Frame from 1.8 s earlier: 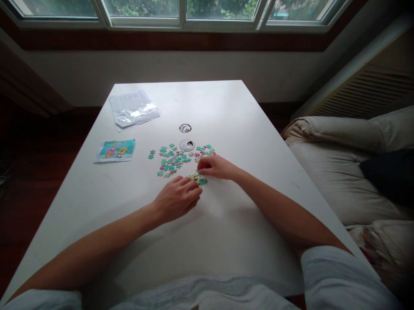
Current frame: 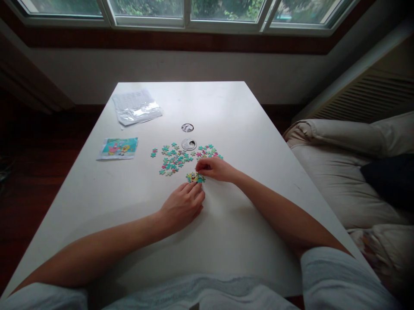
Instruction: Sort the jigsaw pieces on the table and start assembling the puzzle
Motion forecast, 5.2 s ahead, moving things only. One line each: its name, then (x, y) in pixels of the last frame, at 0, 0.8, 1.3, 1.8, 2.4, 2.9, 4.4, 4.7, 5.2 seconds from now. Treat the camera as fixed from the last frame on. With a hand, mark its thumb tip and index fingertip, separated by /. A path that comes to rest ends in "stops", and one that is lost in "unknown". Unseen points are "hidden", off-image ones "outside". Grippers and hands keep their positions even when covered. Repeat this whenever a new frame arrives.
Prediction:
left hand: (201, 205)/(202, 199) (201, 204)/(202, 199) (201, 204)/(201, 199) (201, 204)/(202, 198) (201, 204)/(203, 200) (198, 199)/(200, 193) (195, 198)/(197, 191) (196, 201)/(199, 190) (198, 204)/(200, 192)

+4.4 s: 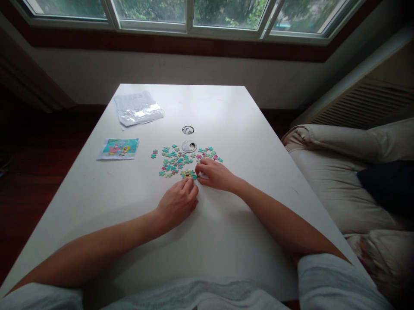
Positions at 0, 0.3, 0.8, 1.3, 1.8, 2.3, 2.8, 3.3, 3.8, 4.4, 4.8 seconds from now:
left hand: (194, 199)/(197, 192) (195, 203)/(198, 192) (197, 206)/(200, 194) (198, 207)/(200, 195) (198, 207)/(200, 194) (198, 207)/(201, 194) (198, 206)/(201, 195) (199, 206)/(201, 194) (199, 206)/(202, 194) (199, 207)/(202, 195) (200, 212)/(203, 199)
right hand: (200, 178)/(198, 175) (199, 178)/(198, 176) (200, 179)/(201, 177) (201, 176)/(204, 176) (207, 157)/(209, 159) (204, 160)/(205, 161) (198, 167)/(198, 170) stops

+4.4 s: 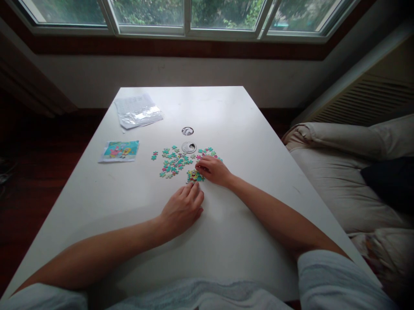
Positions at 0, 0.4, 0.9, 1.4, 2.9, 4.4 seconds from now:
left hand: (200, 208)/(202, 195) (201, 213)/(203, 199) (201, 213)/(204, 199) (201, 212)/(204, 199) (201, 212)/(204, 199) (195, 193)/(198, 184)
right hand: (198, 169)/(197, 171) (199, 167)/(197, 170) (199, 166)/(198, 169) (199, 166)/(198, 170) (203, 159)/(201, 161) (212, 151)/(210, 153)

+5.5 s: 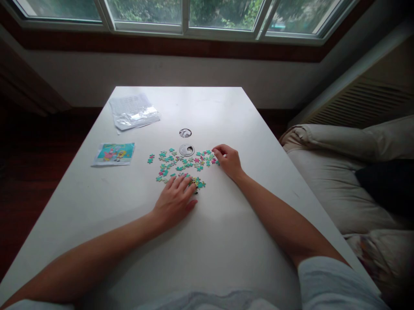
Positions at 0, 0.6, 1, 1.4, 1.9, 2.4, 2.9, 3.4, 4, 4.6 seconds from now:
blue and pink jigsaw piece: hidden hidden hidden (183, 176) (182, 177) (182, 187) (181, 197) stops
left hand: (194, 199)/(197, 187) (190, 184)/(191, 177) (185, 180)/(184, 180) (182, 179)/(182, 177) (182, 180)/(184, 176) (183, 179)/(180, 181) (181, 186)/(176, 188) (176, 199)/(181, 196) (177, 198)/(179, 196) (178, 197)/(187, 194)

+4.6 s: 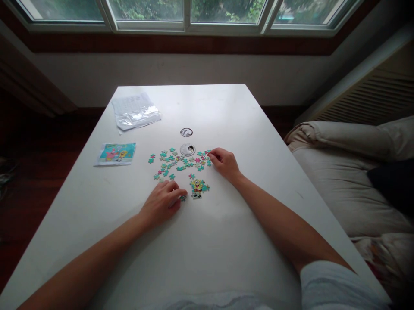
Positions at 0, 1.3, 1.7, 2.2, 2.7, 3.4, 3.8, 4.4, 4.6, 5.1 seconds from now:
left hand: (177, 198)/(186, 195) (189, 198)/(192, 194) (187, 194)/(190, 190) (189, 197)/(192, 194) (188, 198)/(191, 194) (181, 195)/(183, 193) (176, 185)/(177, 181) (175, 182)/(177, 172) (177, 186)/(181, 184) (185, 196)/(191, 193)

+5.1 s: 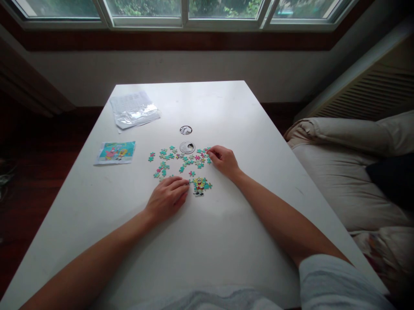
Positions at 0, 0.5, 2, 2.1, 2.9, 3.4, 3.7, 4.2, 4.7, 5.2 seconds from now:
puzzle reference picture card: (115, 153) (115, 153) (115, 153) (115, 153) (125, 169) stops
pale teal jigsaw piece: (190, 180) (190, 179) (185, 177) (185, 177) (185, 177) (185, 177) (185, 177) (185, 177) (183, 176) (180, 176)
left hand: (186, 194)/(191, 190) (185, 193)/(191, 186) (154, 168)/(155, 160) (146, 164)/(144, 156) (153, 175)/(151, 171) (180, 201)/(183, 197) (183, 206)/(189, 196) (184, 206)/(188, 191) stops
right hand: (209, 153)/(207, 155) (209, 153)/(207, 155) (212, 150)/(210, 152) (213, 150)/(211, 152) (224, 143)/(222, 144) (202, 161)/(201, 160) (201, 161)/(199, 158) (196, 166)/(193, 166) (189, 178)/(184, 177) (199, 162)/(197, 162)

